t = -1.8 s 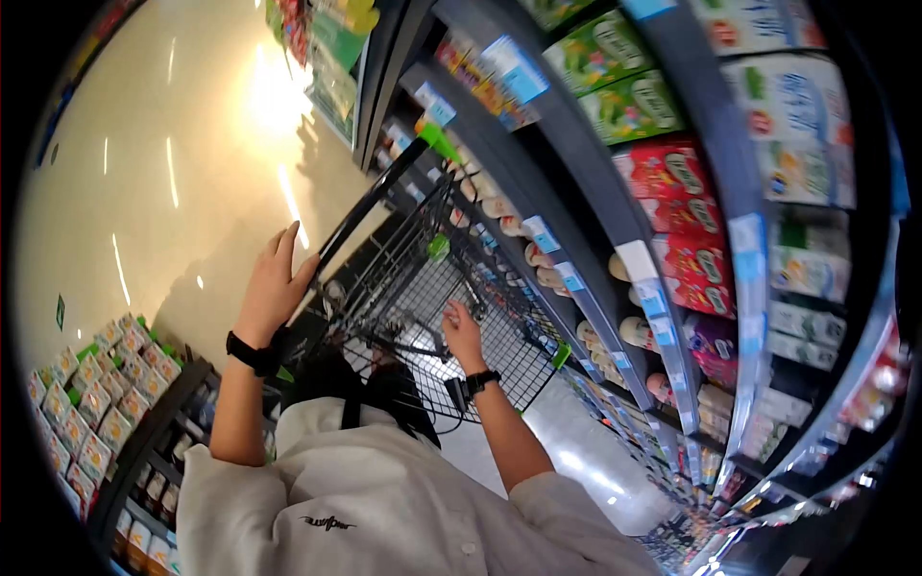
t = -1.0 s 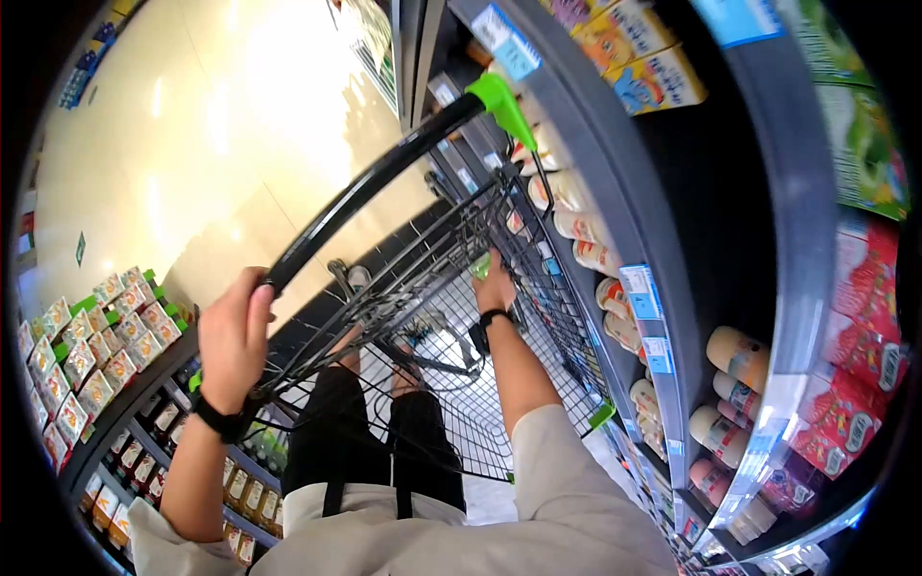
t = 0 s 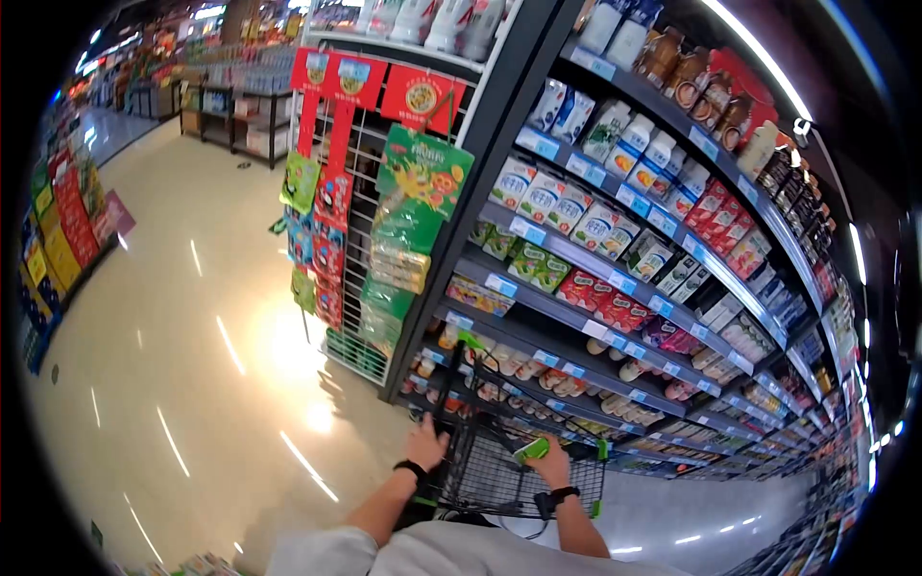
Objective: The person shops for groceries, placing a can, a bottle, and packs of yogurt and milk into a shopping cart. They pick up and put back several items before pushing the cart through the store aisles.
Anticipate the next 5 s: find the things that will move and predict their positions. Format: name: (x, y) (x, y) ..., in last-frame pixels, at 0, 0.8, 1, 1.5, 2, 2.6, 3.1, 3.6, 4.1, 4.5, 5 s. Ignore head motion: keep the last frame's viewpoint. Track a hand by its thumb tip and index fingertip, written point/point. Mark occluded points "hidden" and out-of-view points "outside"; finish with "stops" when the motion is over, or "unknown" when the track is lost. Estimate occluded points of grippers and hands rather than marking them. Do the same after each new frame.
small green drink carton: (532, 449) (431, 417) (429, 414) (440, 364) (484, 256) (494, 251) stops
left hand: (447, 429)/(431, 413) (427, 437)/(414, 421) (426, 428)/(420, 406) (411, 369)/(426, 337) (404, 293)/(425, 270) (422, 313)/(431, 315) (399, 300)/(409, 306) (310, 171)/(322, 176) (204, 220)/(244, 263) (430, 317)/(443, 329) (444, 354)/(446, 357)
right hand: (527, 453)/(548, 429) (435, 430)/(449, 410) (428, 427)/(444, 409) (427, 363)/(455, 366) (467, 252)/(492, 263) (489, 238)/(513, 248) (459, 330)/(467, 329) (236, 240)/(260, 229) (195, 502)/(230, 502) outside (466, 560)/(476, 554)

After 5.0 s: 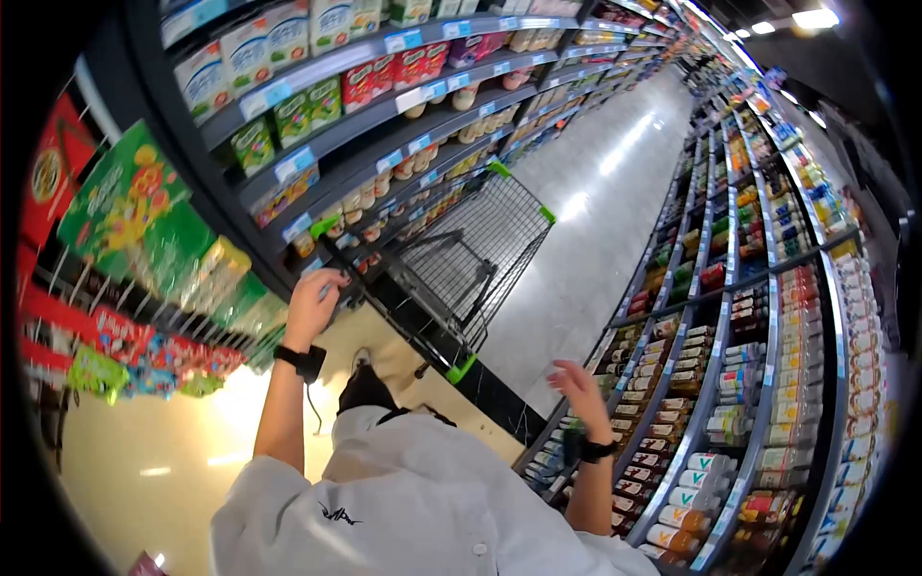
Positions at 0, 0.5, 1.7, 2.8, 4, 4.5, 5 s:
wire shopping cart with green corners: (447, 266) (462, 261) (478, 300) (534, 266) (582, 203) (594, 180) (600, 173)
left hand: (334, 280)/(338, 278) (339, 238)/(342, 230) (355, 301)/(351, 295) (465, 220)/(462, 220) (547, 158)/(537, 159) (567, 134)/(559, 136) (577, 127)/(570, 126)
right hand: (555, 373)/(552, 359) (462, 372)/(479, 362) (507, 425)/(506, 428) (567, 354)/(567, 360) (635, 246)/(633, 253) (643, 212)/(644, 218) (646, 200)/(648, 205)

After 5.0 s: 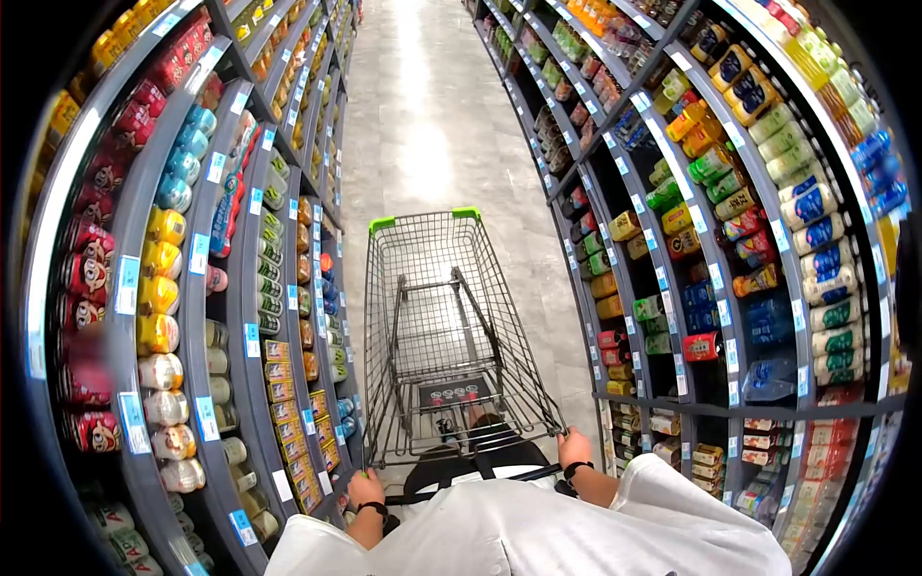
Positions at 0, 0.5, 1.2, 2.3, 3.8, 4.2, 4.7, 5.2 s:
wire shopping cart with green corners: (444, 338) (436, 250) (433, 166) (414, 79) (417, 41) (416, 29) (415, 18) (417, 9)
left hand: (371, 465)/(366, 474) (361, 378)/(358, 392) (360, 268)/(355, 282) (360, 145)/(350, 146) (387, 64)/(380, 69) (386, 48)/(381, 53) (383, 34)/(378, 38) (383, 21)/(380, 26)
right hand: (559, 432)/(568, 431) (555, 348)/(563, 349) (542, 244)/(551, 248) (472, 142)/(477, 141) (475, 61)/(477, 65) (466, 45)/(469, 49) (455, 30)/(458, 34) (452, 17)/(454, 20)

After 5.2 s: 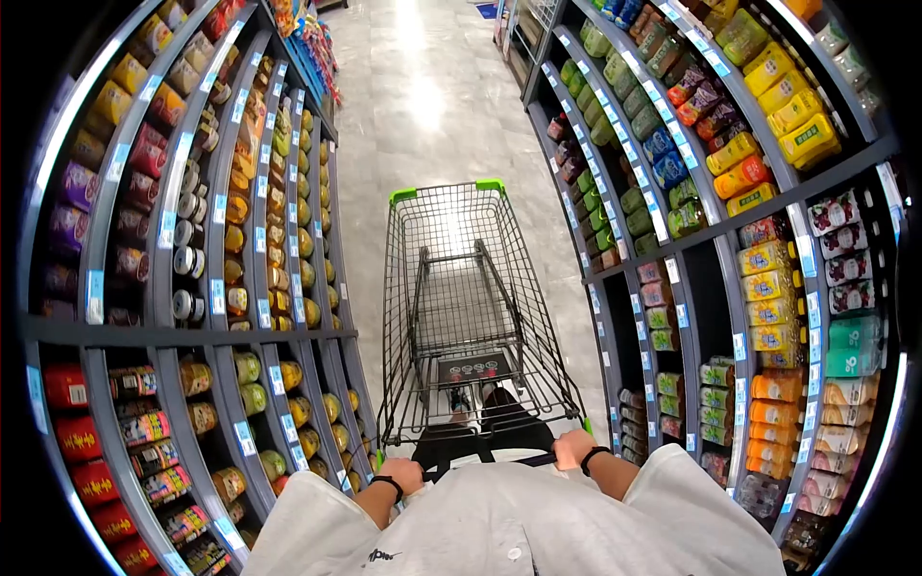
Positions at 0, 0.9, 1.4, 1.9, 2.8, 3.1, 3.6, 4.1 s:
wire shopping cart with green corners: (464, 310) (450, 178) (437, 129) (415, 73) (402, 28) (399, 12) outside outside
left hand: (421, 477)/(416, 475) (407, 331)/(405, 335) (395, 251)/(393, 258) (377, 157)/(376, 164) (370, 68)/(370, 76) (375, 42)/(371, 49) (371, 18)/(368, 23) outside
right hand: (559, 458)/(561, 451) (556, 301)/(558, 300) (536, 219)/(539, 222) (498, 125)/(503, 128) (469, 50)/(472, 55) (462, 24)/(464, 30) (449, 2)/(450, 7) outside

